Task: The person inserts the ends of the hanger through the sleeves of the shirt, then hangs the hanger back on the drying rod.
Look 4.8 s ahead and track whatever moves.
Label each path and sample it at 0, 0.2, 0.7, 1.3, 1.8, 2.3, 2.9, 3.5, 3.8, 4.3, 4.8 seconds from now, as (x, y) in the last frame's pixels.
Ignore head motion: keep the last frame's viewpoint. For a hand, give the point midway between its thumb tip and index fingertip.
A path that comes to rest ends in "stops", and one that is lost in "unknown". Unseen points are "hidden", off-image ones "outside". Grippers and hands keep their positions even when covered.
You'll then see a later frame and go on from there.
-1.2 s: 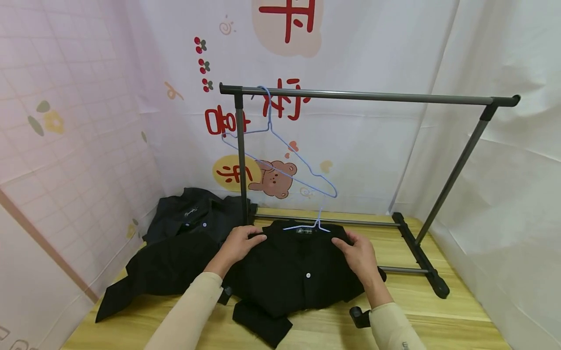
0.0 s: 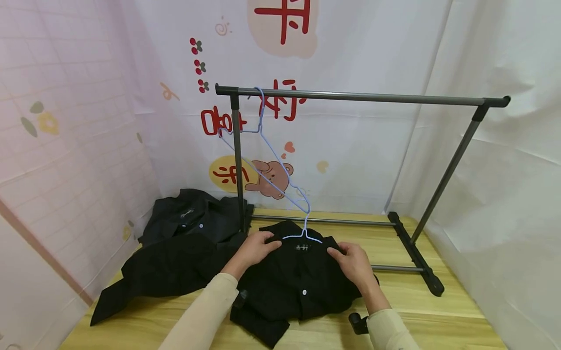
black button-up shirt: (296, 278) (296, 277) (290, 272) (290, 272) (297, 269) (307, 258) (321, 246) stops
light blue wire hanger: (304, 232) (306, 231) (298, 221) (303, 222) (327, 215) (352, 212) (376, 208) (387, 213) (383, 217) stops
left hand: (279, 240) (279, 238) (272, 227) (276, 225) (259, 224) (228, 234) (193, 234) (175, 233) (178, 231) (262, 239) (285, 239)
right hand: (330, 252) (331, 251) (336, 249) (329, 249) (349, 242) (367, 249) (386, 246) (391, 252) (387, 254) stops

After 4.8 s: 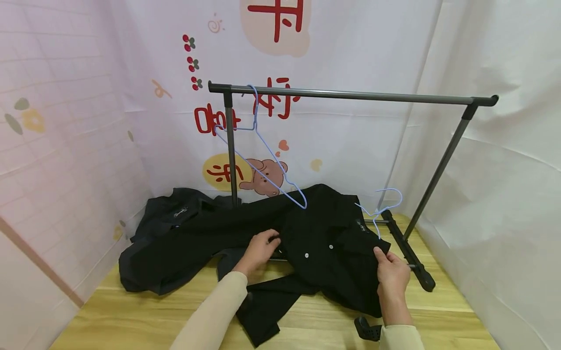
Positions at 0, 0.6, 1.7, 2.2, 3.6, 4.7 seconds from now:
black button-up shirt: (317, 243) (311, 242) (313, 243) (314, 245) (316, 254) (304, 258)
light blue wire hanger: (375, 214) (376, 210) (377, 214) (383, 220) stops
left hand: (279, 237) (258, 211) (245, 293) (204, 251) (275, 249) (247, 222)

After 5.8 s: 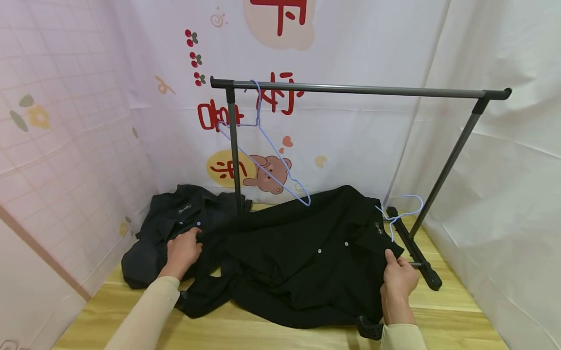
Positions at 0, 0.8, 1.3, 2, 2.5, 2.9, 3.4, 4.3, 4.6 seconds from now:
left hand: (200, 237) (228, 247) (212, 213) (201, 231) (197, 233) (181, 220) (222, 254) (232, 237) (226, 227)

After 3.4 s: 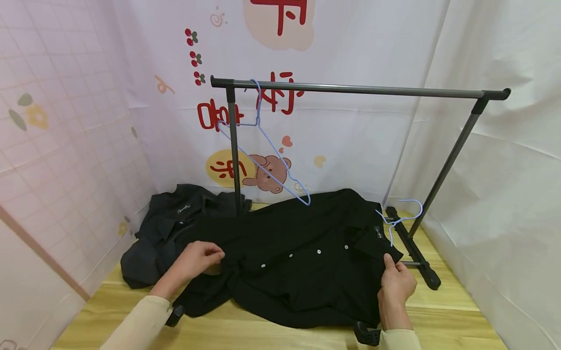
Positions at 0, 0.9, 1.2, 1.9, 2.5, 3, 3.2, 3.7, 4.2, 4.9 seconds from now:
left hand: (222, 254) (232, 237) (226, 227) (214, 275) (223, 257) (216, 235) (204, 217) (183, 245) (182, 260) (175, 202)

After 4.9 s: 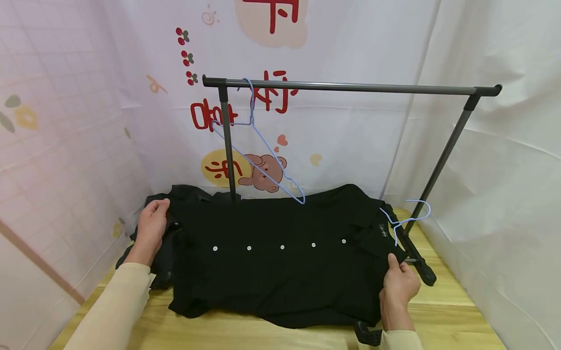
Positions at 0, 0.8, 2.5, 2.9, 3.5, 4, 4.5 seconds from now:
black button-up shirt: (286, 257) (287, 259) (289, 261) (290, 260) (291, 259) (292, 260) (300, 265)
light blue wire hanger: (396, 225) (393, 224) (394, 222) (394, 222) (391, 219) (378, 205) (383, 205)
left hand: (168, 203) (185, 241) (190, 312) (180, 280) (222, 187) (233, 178) (232, 178)
right hand: (390, 260) (388, 260) (389, 257) (390, 259) (391, 258) (392, 246) (402, 244)

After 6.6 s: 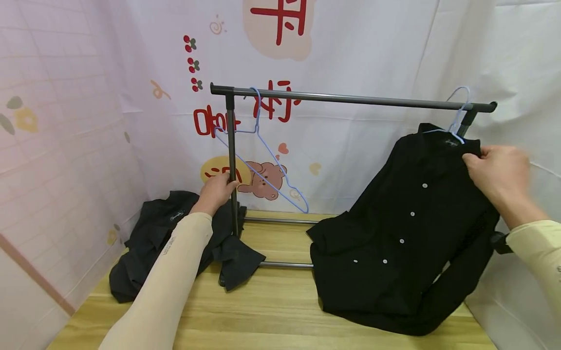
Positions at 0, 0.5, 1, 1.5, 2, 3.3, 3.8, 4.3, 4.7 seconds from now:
light blue wire hanger: (452, 129) (444, 141) stops
dark gray button-up shirt: (160, 233) (160, 233) (160, 233) (160, 233) (160, 233) (182, 235) (185, 240) (192, 256) (207, 256)
left hand: (235, 185) (235, 185) (236, 184) (236, 185) (235, 187) (181, 251) (174, 253) (188, 264) (229, 271)
right hand: (478, 165) (468, 178) (440, 163) (362, 210) (292, 250) (235, 267) (239, 257) (229, 249) (239, 258)

